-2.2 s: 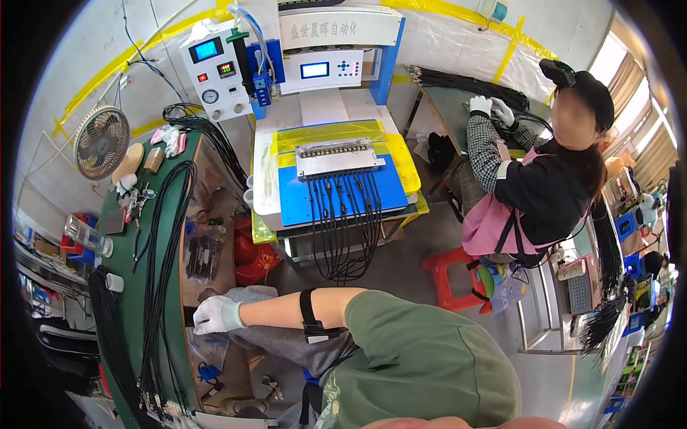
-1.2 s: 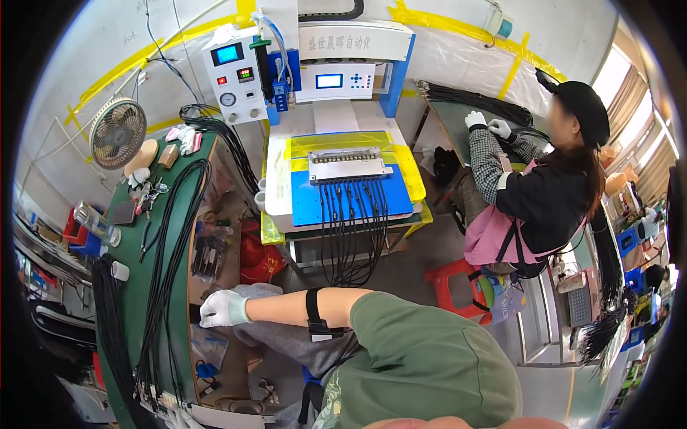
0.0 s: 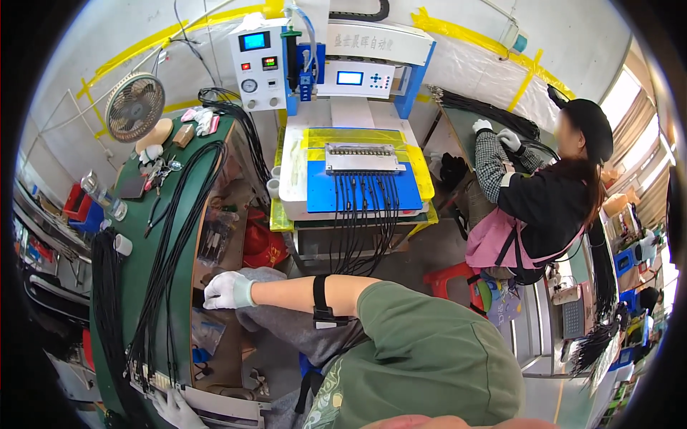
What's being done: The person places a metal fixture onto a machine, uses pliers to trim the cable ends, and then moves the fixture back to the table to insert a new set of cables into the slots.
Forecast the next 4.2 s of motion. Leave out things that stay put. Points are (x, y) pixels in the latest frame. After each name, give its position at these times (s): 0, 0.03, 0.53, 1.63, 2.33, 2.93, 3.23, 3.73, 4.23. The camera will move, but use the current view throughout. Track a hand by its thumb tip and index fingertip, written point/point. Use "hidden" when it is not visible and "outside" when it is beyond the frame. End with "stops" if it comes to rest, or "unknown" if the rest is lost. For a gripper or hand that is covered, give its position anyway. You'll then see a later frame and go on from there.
black cable with metal plugs: (170, 300) (170, 300) (181, 303) (175, 355) (182, 346) (180, 344) (183, 343) hidden hidden
black cable with metal plugs: hidden hidden hidden hidden (149, 357) (149, 357) (149, 357) (151, 348) (165, 372)
left hand: (174, 394)/(166, 390) (174, 397)/(167, 393) (184, 386)/(180, 387) (172, 407)/(172, 407) (171, 407)/(169, 406) (172, 406)/(168, 404) (177, 395)/(169, 391) (174, 394)/(169, 395) (168, 401)/(169, 403)
right hand: (206, 308)/(209, 303) (205, 311)/(208, 306) (166, 322)/(167, 321) (173, 385)/(169, 381) (172, 370)/(171, 367) (170, 365)/(169, 362) (173, 368)/(171, 365) (157, 353)/(152, 351) (175, 386)/(169, 383)

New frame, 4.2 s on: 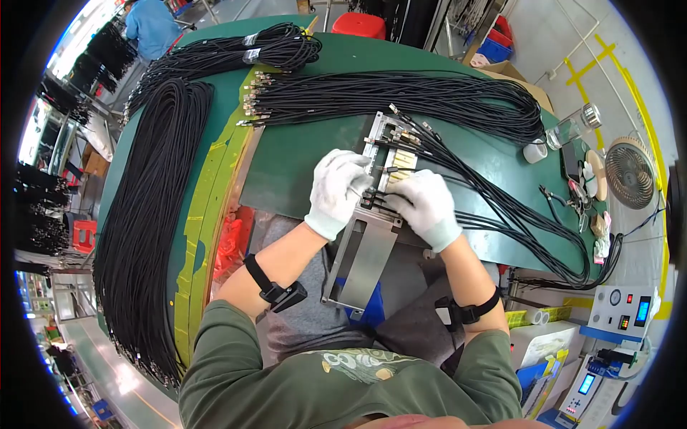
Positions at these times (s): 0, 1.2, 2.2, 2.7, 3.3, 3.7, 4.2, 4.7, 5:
black cable with metal plugs: hidden (436, 174) (426, 196) (428, 192) hidden hidden hidden hidden hidden
black cable with metal plugs: hidden hidden hidden hidden (433, 167) (440, 172) (425, 192) stops
left hand: (372, 181)/(365, 177) (388, 201)/(386, 187) (368, 181)/(366, 179) (360, 167)/(358, 162) (390, 200)/(395, 183) (363, 166)/(358, 159) (376, 186)/(375, 179) stops
right hand: (393, 200)/(396, 191) (421, 175)/(426, 168) (394, 193)/(397, 185) (411, 187)/(415, 186) (416, 174)/(423, 171) (432, 174)/(437, 171) (390, 195)/(395, 184) (393, 187)/(395, 177) (389, 194)/(390, 181)

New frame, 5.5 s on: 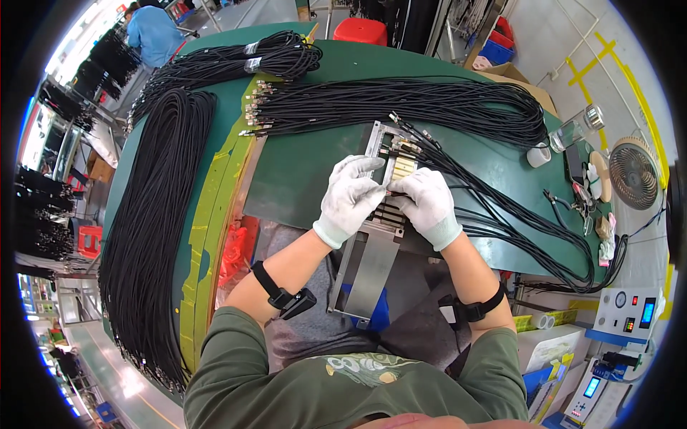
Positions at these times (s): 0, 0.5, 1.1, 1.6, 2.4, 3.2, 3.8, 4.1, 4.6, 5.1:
black cable with metal plugs: hidden hidden hidden (434, 158) (404, 168) (434, 189) (433, 185) (431, 189) hidden hidden
black cable with metal plugs: hidden hidden hidden hidden hidden hidden hidden hidden (423, 167) (430, 155)
left hand: (376, 192)/(378, 190) (363, 182)/(363, 177) (358, 178)/(359, 168) (365, 191)/(371, 176) (347, 154)/(352, 144) (349, 169)/(351, 156) (360, 168)/(361, 160) (359, 169)/(360, 163) (367, 190)/(376, 173) (365, 175)/(370, 167)
right hand: (391, 202)/(391, 190) (411, 190)/(412, 184) (407, 189)/(412, 189) (404, 165)/(414, 159) (374, 170)/(379, 160) (420, 182)/(424, 179) (420, 183)/(423, 179) (419, 188)/(421, 182) (404, 176)/(414, 172) (423, 157)/(424, 160)

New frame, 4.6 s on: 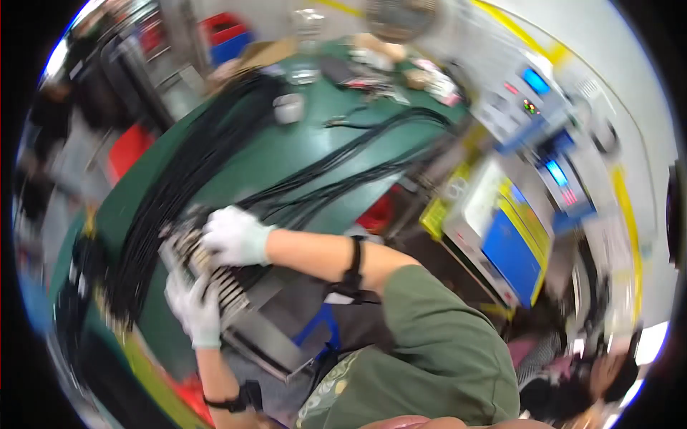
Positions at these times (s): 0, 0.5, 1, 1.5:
black cable with metal plugs: (223, 231) (224, 210) (240, 232) (236, 248)
left hand: (215, 285)/(206, 269) (203, 278)/(200, 269) (185, 279)/(180, 270) (208, 277)/(204, 277)
right hand: (219, 252)/(222, 242) (220, 218)/(224, 219) (227, 245)/(228, 239) (217, 276)/(210, 266)

